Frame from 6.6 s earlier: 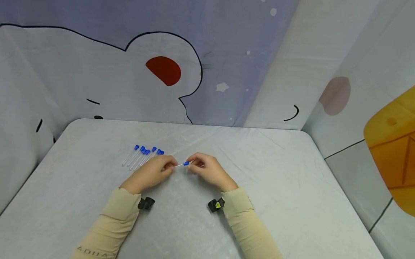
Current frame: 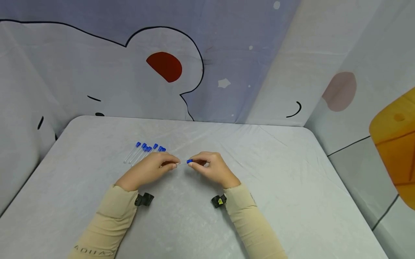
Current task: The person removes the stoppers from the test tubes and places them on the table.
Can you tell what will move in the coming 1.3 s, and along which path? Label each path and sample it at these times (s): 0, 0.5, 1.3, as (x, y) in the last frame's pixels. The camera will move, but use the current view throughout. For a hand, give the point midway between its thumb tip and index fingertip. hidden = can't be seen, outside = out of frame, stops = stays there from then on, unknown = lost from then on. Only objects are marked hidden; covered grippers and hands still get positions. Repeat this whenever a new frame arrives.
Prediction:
clear test tube: (180, 163) (182, 161) (172, 148)
left hand: (176, 163) (176, 162) (167, 152)
right hand: (187, 163) (189, 158) (200, 151)

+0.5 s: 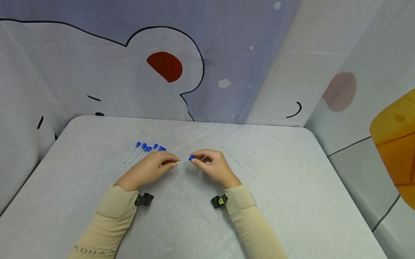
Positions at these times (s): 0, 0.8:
clear test tube: (182, 161) (172, 148)
left hand: (176, 162) (168, 152)
right hand: (189, 158) (200, 151)

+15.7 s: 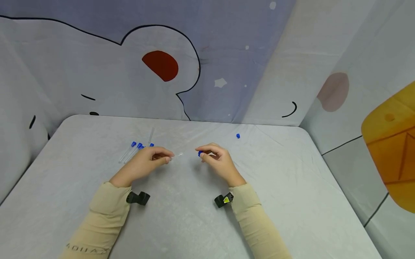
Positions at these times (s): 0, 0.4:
blue stopper: (200, 153) (213, 146)
left hand: (170, 157) (163, 149)
right hand: (197, 151) (209, 144)

